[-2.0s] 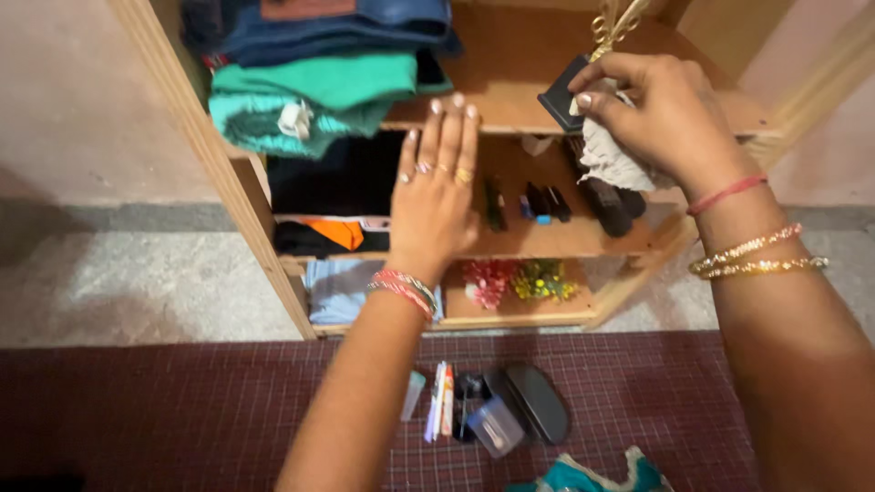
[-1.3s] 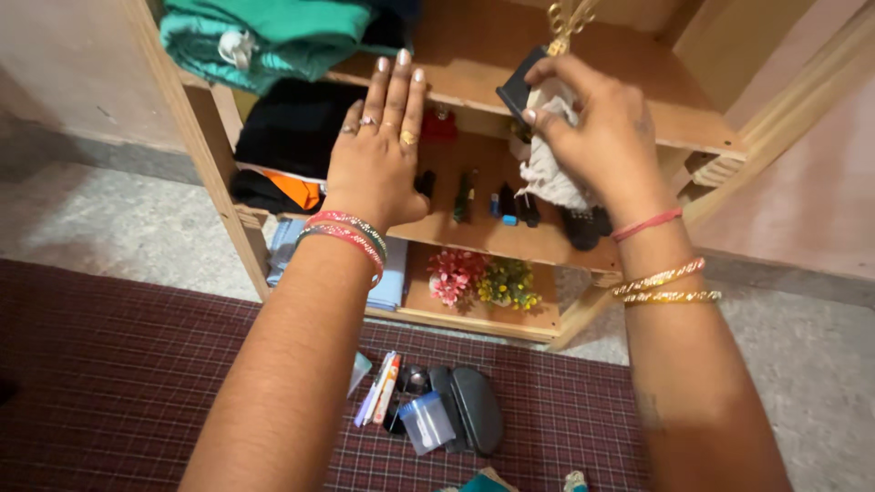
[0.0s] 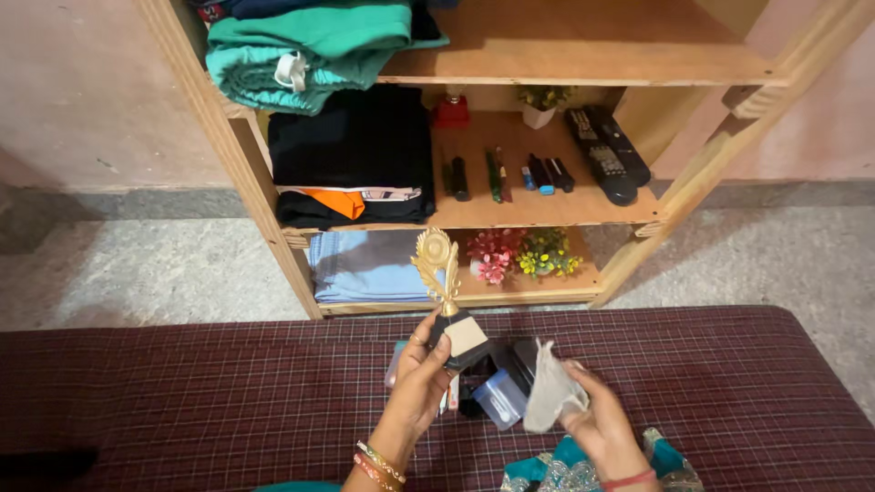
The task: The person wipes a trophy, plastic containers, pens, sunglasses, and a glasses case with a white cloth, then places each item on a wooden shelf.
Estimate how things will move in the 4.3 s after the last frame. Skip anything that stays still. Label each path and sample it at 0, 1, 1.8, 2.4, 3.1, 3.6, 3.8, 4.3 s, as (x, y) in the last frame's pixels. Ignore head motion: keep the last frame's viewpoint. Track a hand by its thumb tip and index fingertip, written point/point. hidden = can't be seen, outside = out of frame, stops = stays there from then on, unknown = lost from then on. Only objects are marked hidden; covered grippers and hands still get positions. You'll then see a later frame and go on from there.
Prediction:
gold trophy with black base: (448, 303) (458, 319) (451, 334) (456, 347) (414, 335) (433, 373) (425, 377) (419, 352)
white cloth: (551, 391) (462, 343) (498, 361) (454, 388) (458, 402) (440, 348) (440, 367) (440, 381)
left hand: (446, 338)/(447, 309) (464, 364)/(458, 325) (447, 349)/(460, 346) (425, 351)/(441, 339) (386, 343)/(411, 344) (426, 367)/(442, 361) (416, 359)/(434, 351) (431, 381)/(444, 360)
right hand: (572, 367)/(565, 358) (456, 363)/(481, 320) (505, 359)/(502, 342) (464, 385)/(455, 351) (475, 399)/(462, 379) (426, 384)/(427, 363) (419, 423)/(429, 363) (445, 399)/(441, 367)

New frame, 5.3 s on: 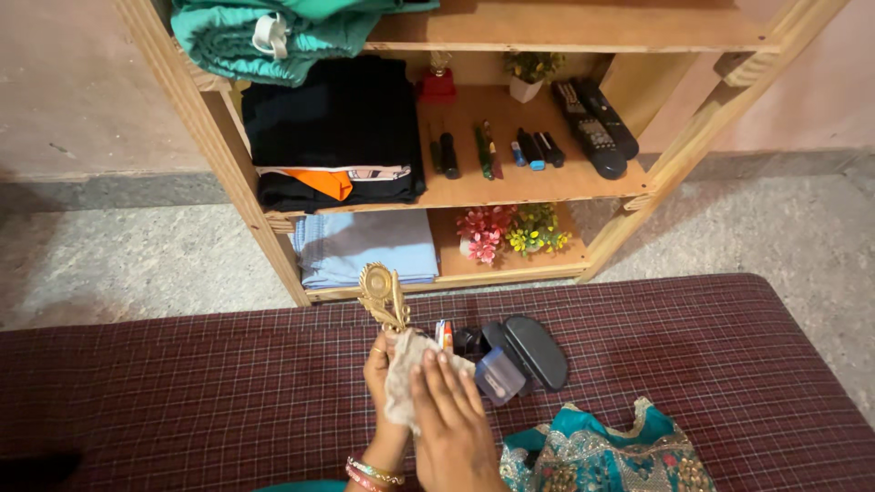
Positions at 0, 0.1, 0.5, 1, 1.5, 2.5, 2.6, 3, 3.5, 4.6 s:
gold trophy with black base: (391, 317) (401, 319) (409, 322) (421, 354) (454, 353) (445, 331) (437, 330) (451, 334) (436, 317) (431, 345)
white cloth: (410, 376) (427, 339) (419, 374) (410, 314) (440, 389) (477, 347) (477, 351) (514, 276) (433, 352) (433, 319)
left hand: (405, 339)/(410, 334) (406, 341)/(421, 333) (396, 334)/(410, 322) (413, 346)/(423, 325) (431, 346)/(450, 357) (441, 351)/(442, 328) (444, 353)/(434, 322) (450, 367)/(441, 327) (394, 342)/(426, 327) (406, 338)/(431, 340)
right hand: (424, 421)/(420, 369) (436, 378)/(440, 333) (434, 409)/(416, 380) (418, 357)/(400, 322) (458, 403)/(456, 391) (486, 374)/(469, 348) (489, 360)/(476, 346) (514, 317)/(511, 285) (439, 403)/(433, 393) (444, 371)/(432, 347)

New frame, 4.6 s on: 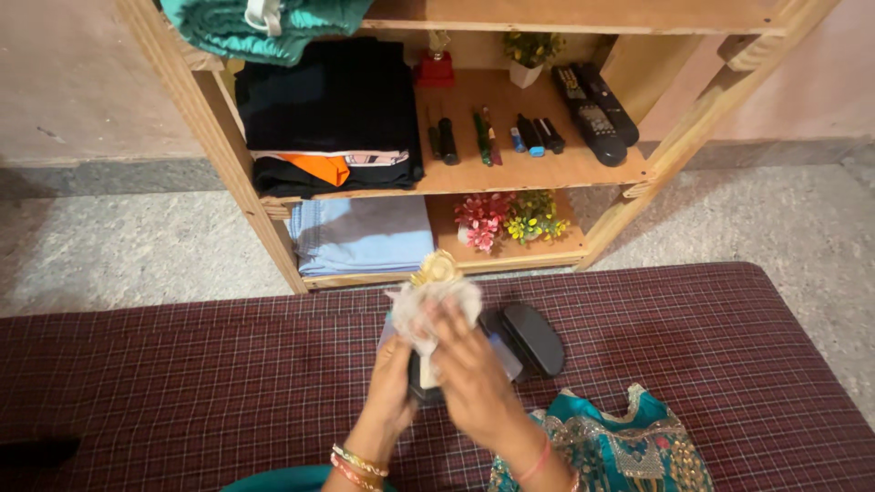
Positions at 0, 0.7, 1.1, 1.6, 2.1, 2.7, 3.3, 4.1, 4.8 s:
gold trophy with black base: (431, 335) (429, 343) (438, 323) (550, 222) outside outside outside outside outside
white cloth: (432, 309) (460, 353) (476, 336) (571, 271) outside outside hidden hidden hidden
left hand: (405, 328)/(430, 330) (396, 333)/(433, 334) (446, 344)/(446, 320) (531, 257)/(532, 227) (504, 52)/outside (471, 42)/outside (480, 27)/outside (475, 38)/outside (473, 43)/outside
right hand: (443, 360)/(431, 337) (436, 394)/(438, 348) (454, 373)/(466, 328) (530, 308)/(532, 256) outside outside outside outside outside

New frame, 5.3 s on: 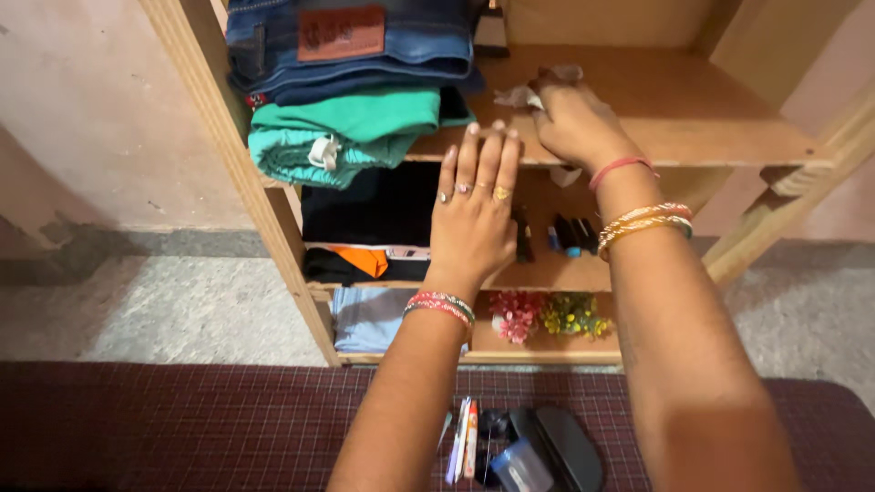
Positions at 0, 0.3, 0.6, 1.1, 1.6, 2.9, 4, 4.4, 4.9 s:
white cloth: (530, 93) (538, 103) (536, 122) (600, 164) (478, 332) (509, 389) (486, 378) (484, 344) (505, 354)
clear round container with teal lid: (446, 428) (446, 428) (425, 434) (505, 282) (472, 271) (483, 400) (486, 407) (488, 410) (479, 399)
left hand: (502, 214)/(512, 131) (489, 295)/(500, 227) (439, 458)/(401, 399) (502, 308)/(461, 227) (433, 279)/(473, 261) (463, 333)/(486, 348) (459, 347)/(491, 357) (486, 372)/(470, 354) (487, 399)/(459, 366)
right hand: (539, 108)/(535, 85) (553, 122)/(547, 105) (543, 148)/(537, 114) (596, 154)/(590, 134) (512, 409)/(452, 345) (526, 412)/(503, 352) (487, 415)/(479, 368) (496, 354)/(479, 337) (491, 373)/(494, 368)

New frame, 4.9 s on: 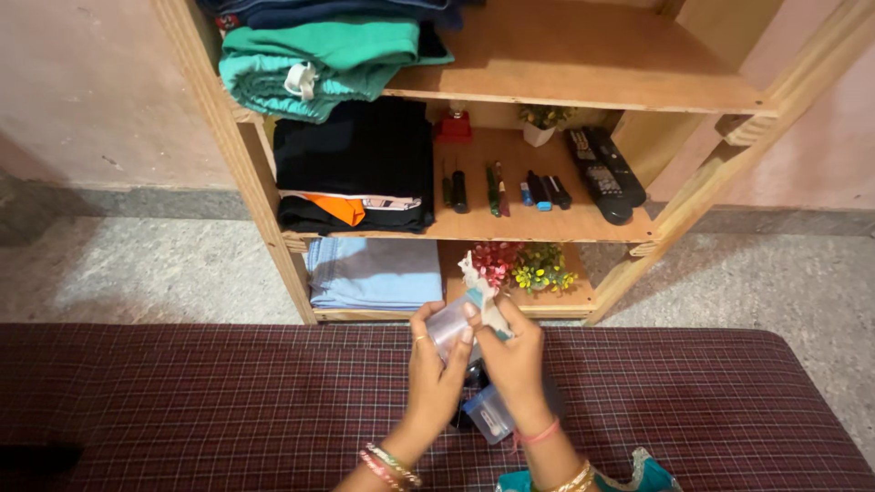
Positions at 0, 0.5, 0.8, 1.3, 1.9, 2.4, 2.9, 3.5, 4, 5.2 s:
white cloth: (483, 294) (503, 317) (505, 333) (490, 334) (522, 333) (497, 331) (488, 341) (498, 325) (554, 332) (510, 343)
clear round container with teal lid: (458, 325) (465, 340) (456, 338) (452, 355) (471, 343) (469, 360) (485, 369) (508, 382) (520, 362) (475, 353)
left hand: (465, 333)/(439, 306) (435, 316)/(472, 336) (423, 311)/(464, 332) (432, 318)/(470, 340) (441, 309)/(482, 335) (445, 317)/(494, 340) (467, 332)/(475, 327) (479, 390)/(482, 337) (482, 343)/(475, 326) (463, 323)/(459, 295)
right hand: (469, 310)/(472, 307) (503, 335)/(492, 316) (507, 346)/(489, 328) (481, 373)/(467, 344) (527, 354)/(501, 337) (503, 360)/(489, 323) (482, 366)/(483, 339) (546, 334)/(505, 327) (544, 361)/(546, 314) (460, 391)/(500, 326)

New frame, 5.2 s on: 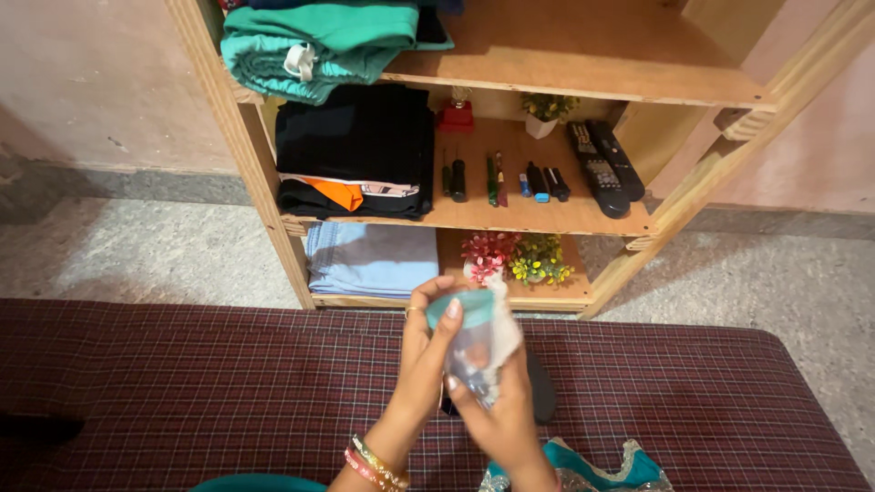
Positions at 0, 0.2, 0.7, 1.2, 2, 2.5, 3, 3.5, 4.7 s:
white cloth: (503, 331) (524, 320) (503, 381) (464, 355) (522, 325) (614, 239) (592, 39) (583, 40) hidden
clear round container with teal lid: (466, 338) (477, 338) (483, 334) (481, 306) (478, 324) (555, 232) outside outside outside
left hand: (456, 309)/(454, 282) (460, 320)/(459, 285) (499, 372)/(446, 291) (475, 366)/(462, 301) (484, 360)/(444, 291) (517, 303)/(489, 220) (493, 140)/(495, 62) (487, 117)/(489, 61) (484, 107)/(496, 69)
right hand: (452, 376)/(494, 314) (485, 371)/(499, 320) (509, 365)/(498, 336) (458, 411)/(460, 344) (490, 368)/(506, 323) (534, 275)/(567, 210) (573, 63)/(601, 48) (575, 47)/(598, 47) outside

